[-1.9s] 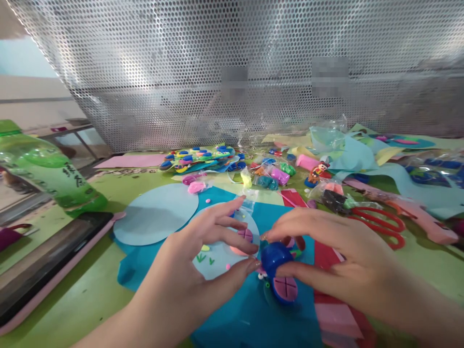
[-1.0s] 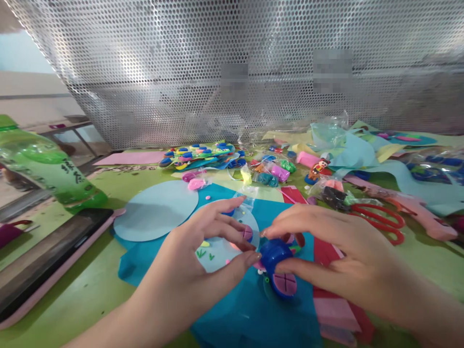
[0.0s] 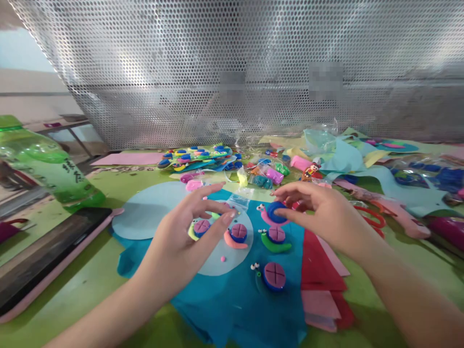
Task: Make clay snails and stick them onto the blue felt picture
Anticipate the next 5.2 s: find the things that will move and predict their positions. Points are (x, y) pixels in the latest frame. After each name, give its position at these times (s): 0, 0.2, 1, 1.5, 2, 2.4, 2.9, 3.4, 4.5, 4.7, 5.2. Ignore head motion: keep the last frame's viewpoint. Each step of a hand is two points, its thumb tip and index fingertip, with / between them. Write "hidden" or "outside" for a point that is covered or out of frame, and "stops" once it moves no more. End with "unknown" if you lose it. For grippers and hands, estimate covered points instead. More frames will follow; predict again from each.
left hand: (231, 213)/(225, 187) (231, 212)/(228, 195) (233, 215)/(231, 202) (177, 180)/(173, 173) (198, 196)/(202, 194) (204, 202)/(207, 196) (205, 199)/(202, 199) (203, 196)/(204, 201) (249, 228)/(255, 233) (239, 213)/(244, 212) (236, 210)/(244, 213)
right hand: (274, 212)/(274, 198) (274, 204)/(275, 197) (305, 202)/(299, 199) (304, 199)/(301, 198) (293, 188)/(289, 195) (297, 185)/(286, 184) (290, 189)/(298, 201) (285, 193)/(275, 189) (256, 227)/(257, 230) (281, 192)/(276, 192) (299, 190)/(294, 192)

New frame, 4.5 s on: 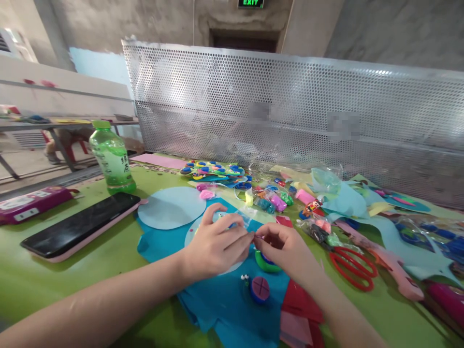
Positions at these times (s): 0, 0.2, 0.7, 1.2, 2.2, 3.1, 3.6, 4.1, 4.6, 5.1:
left hand: (248, 237)/(252, 243) (243, 224)/(247, 225) (241, 220)/(246, 225) (244, 228)/(248, 228) (252, 238)/(252, 241) (234, 212)/(234, 224) (239, 219)/(237, 220) (237, 211)/(237, 220) (240, 222)/(237, 223) (240, 217)/(233, 233)
right hand: (254, 239)/(254, 243) (280, 217)/(277, 216) (299, 221)/(294, 222) (293, 220)/(290, 217) (259, 242)/(245, 230) (297, 224)/(299, 238) (313, 238)/(306, 241) (313, 238)/(306, 242) (307, 242)/(306, 249) (299, 226)/(300, 231)

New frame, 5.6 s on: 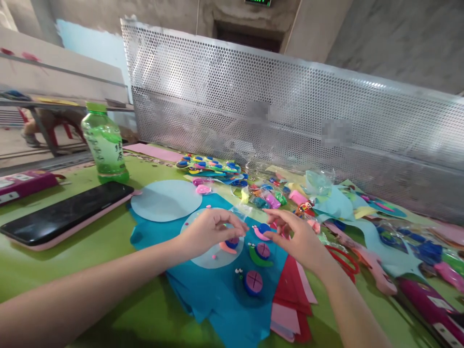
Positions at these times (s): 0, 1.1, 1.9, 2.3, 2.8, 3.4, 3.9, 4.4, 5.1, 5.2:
left hand: (245, 232)/(245, 237) (246, 236)/(241, 236) (245, 237)/(248, 239) (247, 246)/(245, 245) (245, 242)/(249, 243) (249, 236)/(246, 239) (254, 250)/(254, 254) (254, 250)/(254, 260) (251, 251)/(255, 248) (251, 252)/(254, 249)
right hand: (264, 232)/(263, 212) (266, 224)/(264, 218) (267, 223)/(266, 217) (266, 228)/(263, 220) (267, 230)/(264, 223) (269, 220)/(267, 212) (245, 260)/(243, 239) (250, 258)/(244, 245) (258, 255)/(247, 248) (257, 255)/(247, 247)

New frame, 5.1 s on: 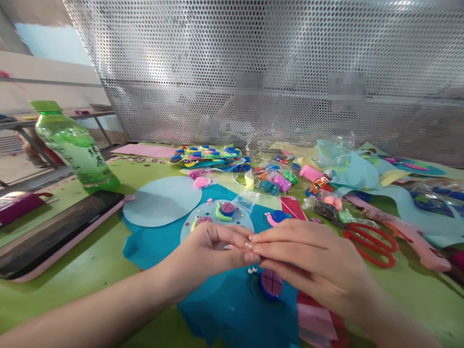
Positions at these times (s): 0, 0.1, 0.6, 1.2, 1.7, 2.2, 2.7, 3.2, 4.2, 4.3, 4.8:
pink clay snail with plain blue shell: (277, 218) (277, 218) (277, 218) (277, 218) (278, 219) (280, 219) (276, 208) (275, 218) (280, 207) (286, 201) (298, 199)
left hand: (260, 256)/(264, 254) (260, 257)/(263, 255) (259, 253)/(267, 267) (254, 245)/(265, 249) (253, 233)/(263, 242) (252, 230)/(260, 239) (244, 223)/(253, 228) (237, 218)/(249, 222) (231, 230)/(230, 179) (231, 245)/(233, 189) (237, 252)/(245, 212)
right hand: (269, 261)/(254, 254) (269, 261)/(253, 253) (270, 261)/(258, 250) (286, 215)/(279, 207) (279, 219)/(282, 216) (279, 216)/(275, 207) (275, 213)/(276, 197) (276, 244)/(277, 208) (278, 215)/(288, 197) (286, 209)/(296, 191) (298, 206)/(308, 188)

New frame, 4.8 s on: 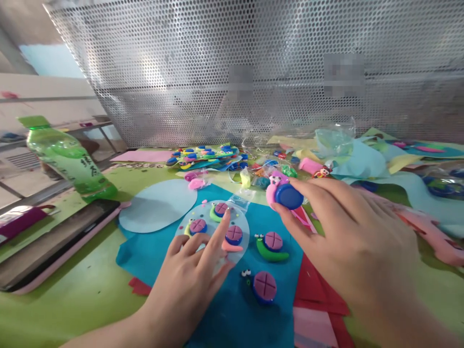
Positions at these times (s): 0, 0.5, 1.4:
pink clay snail with plain blue shell: (286, 196) (282, 200) (276, 207)
right hand: (286, 204)/(296, 184) (283, 207)/(290, 186) (277, 216)/(284, 195)

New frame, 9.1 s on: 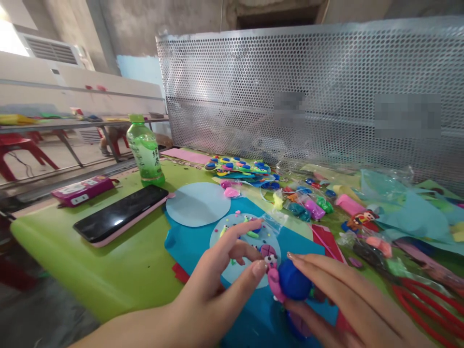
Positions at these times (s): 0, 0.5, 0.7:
pink clay snail with plain blue shell: (289, 280) (286, 271) (283, 271)
left hand: (264, 265)/(261, 224) (272, 273)/(263, 225) (271, 265)/(265, 224)

